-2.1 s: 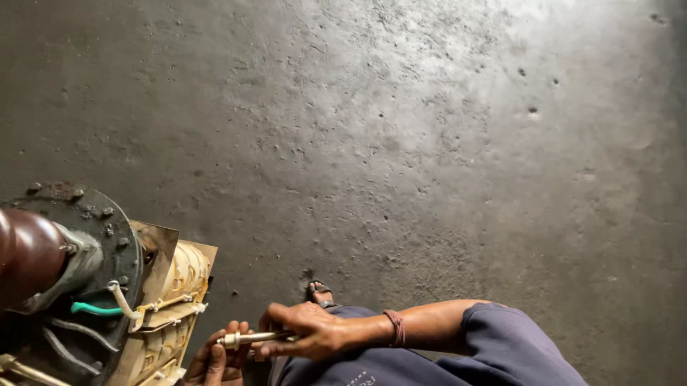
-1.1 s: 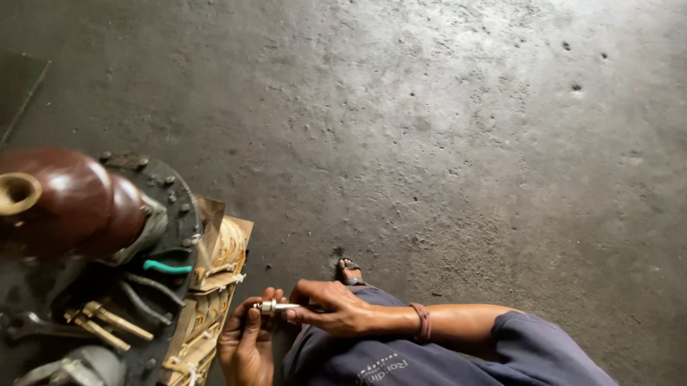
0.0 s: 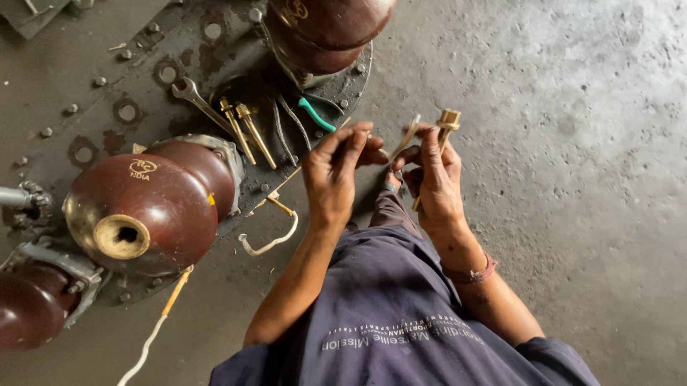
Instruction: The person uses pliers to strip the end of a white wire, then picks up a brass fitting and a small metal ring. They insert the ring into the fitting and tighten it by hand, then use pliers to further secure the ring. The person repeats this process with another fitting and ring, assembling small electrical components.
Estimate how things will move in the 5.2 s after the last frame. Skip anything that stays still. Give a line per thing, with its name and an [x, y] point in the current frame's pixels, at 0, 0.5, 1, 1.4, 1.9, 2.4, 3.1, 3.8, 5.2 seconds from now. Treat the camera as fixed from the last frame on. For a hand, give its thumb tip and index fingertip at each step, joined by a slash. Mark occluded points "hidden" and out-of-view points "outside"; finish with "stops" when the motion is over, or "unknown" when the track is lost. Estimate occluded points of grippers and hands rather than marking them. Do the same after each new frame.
brass threaded stud fitting: [441, 139] [453, 137] [468, 108] [472, 107] [472, 106] [453, 137] [448, 146] [433, 156] [463, 202]
small metal bolt with washer: [368, 134] [417, 112] [430, 95] [437, 107] [441, 107] [404, 110] [410, 123] [423, 143] [483, 165]
white sleeved wire with looped end: [394, 154] [402, 161] [404, 143] [400, 145] [403, 143] [391, 148] [413, 154] [402, 168] [399, 149]
left hand: [361, 136]/[369, 127] [411, 112]/[417, 105] [426, 99]/[429, 92] [431, 107]/[434, 100] [430, 100]/[437, 97] [399, 108]/[408, 102] [406, 124]/[411, 112] [416, 143]/[423, 133] [476, 165]/[483, 153]
right hand: [432, 137]/[411, 137] [434, 140]/[420, 141] [435, 114]/[447, 95] [438, 118]/[440, 105] [442, 118]/[442, 111] [442, 142]/[416, 135] [431, 138]/[420, 145] [422, 153]/[407, 155] [470, 215]/[459, 211]

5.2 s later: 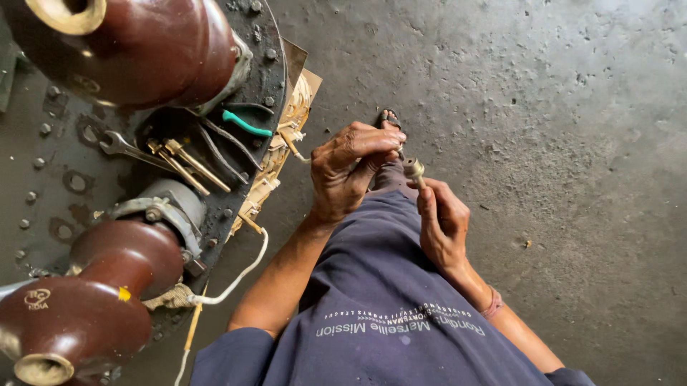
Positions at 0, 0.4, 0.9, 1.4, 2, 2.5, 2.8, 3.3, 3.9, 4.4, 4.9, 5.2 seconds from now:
brass threaded stud fitting: [416, 176] [415, 175] [417, 175] [415, 179] [422, 180] [421, 185] [419, 190] [398, 176] [415, 187] [414, 198] stops
small metal bolt with washer: [400, 152] [407, 158] [407, 160] [406, 167] [413, 167] [410, 172] [408, 177] [395, 166] [406, 176] [408, 185] stops
white sleeved wire with looped end: [306, 161] [312, 162] [311, 163] [313, 165] [315, 165] [312, 167] [314, 164] [315, 166] [313, 172] [321, 171] stops
left hand: [396, 153]/[394, 141] [400, 163]/[401, 154] [401, 166]/[401, 157] [403, 171]/[403, 162] [407, 173]/[407, 164] [405, 173]/[403, 167] [403, 177]/[401, 168] [393, 165]/[391, 161] [401, 176]/[399, 168] [404, 189]/[404, 178] [404, 180]/[403, 173] [402, 184]/[402, 172]
right hand: [425, 190]/[416, 185] [412, 186]/[419, 178] [417, 185]/[417, 180] [417, 189]/[411, 183] [439, 189]/[422, 196] [420, 196]/[433, 189] [435, 191]/[418, 201] [409, 187]/[414, 190] [416, 198]/[428, 197] [432, 202]/[411, 215] [427, 198]/[411, 211] [414, 200]/[416, 209]

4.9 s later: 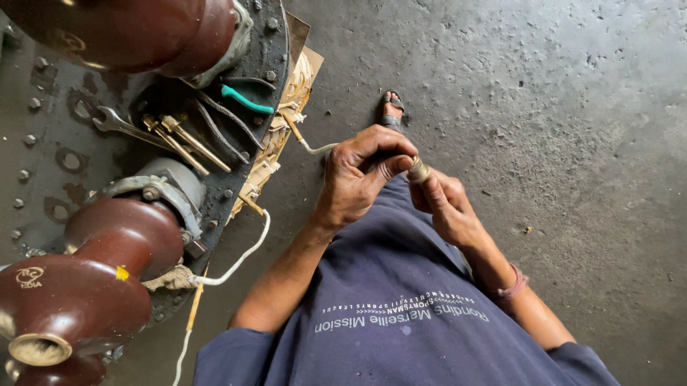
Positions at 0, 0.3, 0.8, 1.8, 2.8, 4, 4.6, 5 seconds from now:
brass threaded stud fitting: [419, 174] [416, 176] [414, 178] [412, 214] [430, 164] [422, 183] [416, 190] [413, 194]
small metal bolt with washer: [414, 161] [413, 164] [411, 168] [403, 187] [418, 136] hidden hidden hidden
white sleeved wire with looped end: [320, 150] [319, 153] [324, 151] [308, 159] [319, 127] [313, 143] [315, 149] [316, 156]
left hand: [410, 160]/[409, 152] [409, 164]/[409, 151] [405, 168]/[408, 158] [401, 188]/[402, 181] [411, 140]/[419, 126] [408, 164]/[401, 160] [406, 176]/[407, 166] [402, 180]/[401, 168]
right hand: [433, 179]/[416, 193] [420, 182]/[421, 192] [433, 179]/[416, 195] [431, 185]/[402, 218] [431, 186]/[438, 178] [426, 197]/[429, 194] [429, 208]/[416, 209] [413, 208]/[424, 203]

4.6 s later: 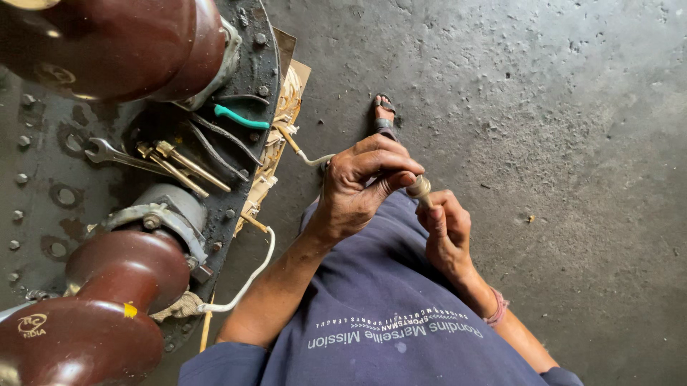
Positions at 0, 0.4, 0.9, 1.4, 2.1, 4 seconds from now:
brass threaded stud fitting: [422, 192] [419, 196] [420, 205] [422, 194] [431, 176] hidden
white sleeved wire with looped end: [319, 161] [321, 168] [331, 168] [328, 163] [325, 158] [325, 129]
left hand: [414, 180]/[415, 170] [411, 184]/[409, 172] [415, 192]/[415, 185] [417, 180]/[420, 173] [417, 168]/[414, 158] [388, 83]/[407, 69]
right hand: [437, 209]/[424, 211] [421, 210]/[431, 204] [440, 209]/[428, 222] [441, 193]/[425, 219] [433, 182]/[440, 179] unknown

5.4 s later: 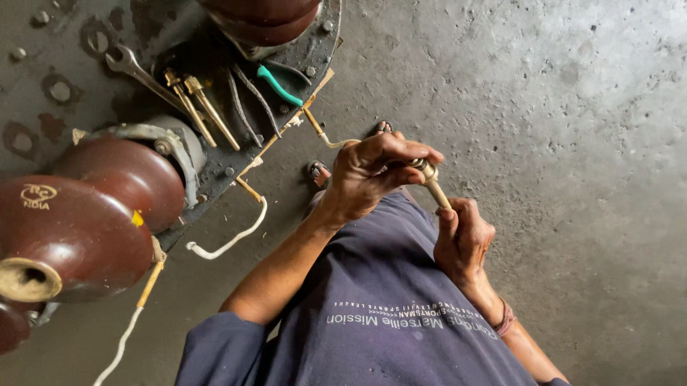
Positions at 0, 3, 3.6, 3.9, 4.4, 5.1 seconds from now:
brass threaded stud fitting: [435, 188] [448, 124] [414, 240] [406, 243] [406, 249] [413, 245]
small metal bolt with washer: [420, 163] hidden [415, 231] [409, 235] [411, 231] [414, 226]
white sleeved wire with looped end: [339, 145] hidden [337, 180] [342, 184] [346, 176] [342, 176]
left hand: [419, 180]/[421, 156] [438, 132]/[445, 126] [409, 233]/[410, 226] [403, 238]/[409, 231] [411, 237]/[423, 224] [411, 233]/[421, 222]
right hand: [448, 208]/[446, 213] [432, 148]/[425, 155] [412, 240]/[424, 240] [416, 243]/[411, 254] [423, 242]/[401, 265] [419, 227]/[409, 252]

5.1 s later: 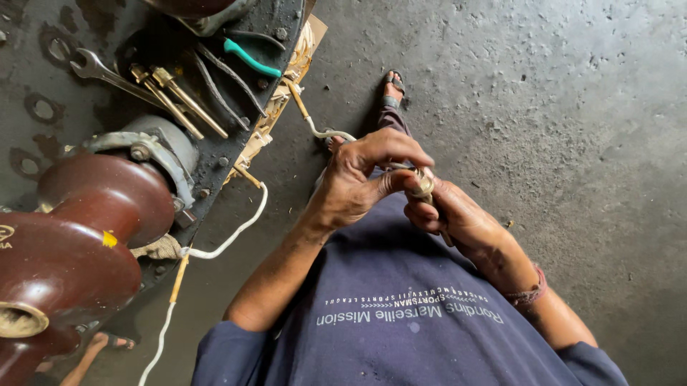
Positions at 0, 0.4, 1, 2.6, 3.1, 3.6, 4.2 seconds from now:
brass threaded stud fitting: [426, 194] [427, 193] [422, 193] [459, 87] hidden hidden [413, 108]
small metal bolt with washer: [419, 174] [415, 172] [413, 177] hidden hidden hidden [348, 101]
white sleeved wire with looped end: [332, 133] [330, 133] [331, 134] hidden hidden hidden [264, 129]
left hand: [417, 181]/[426, 167] [412, 180]/[427, 159] [411, 186]/[422, 167] [424, 84]/[419, 83] unknown
right hand: [430, 174]/[423, 202] [432, 171]/[432, 212] [427, 174]/[421, 205] [447, 98]/[443, 120] unknown

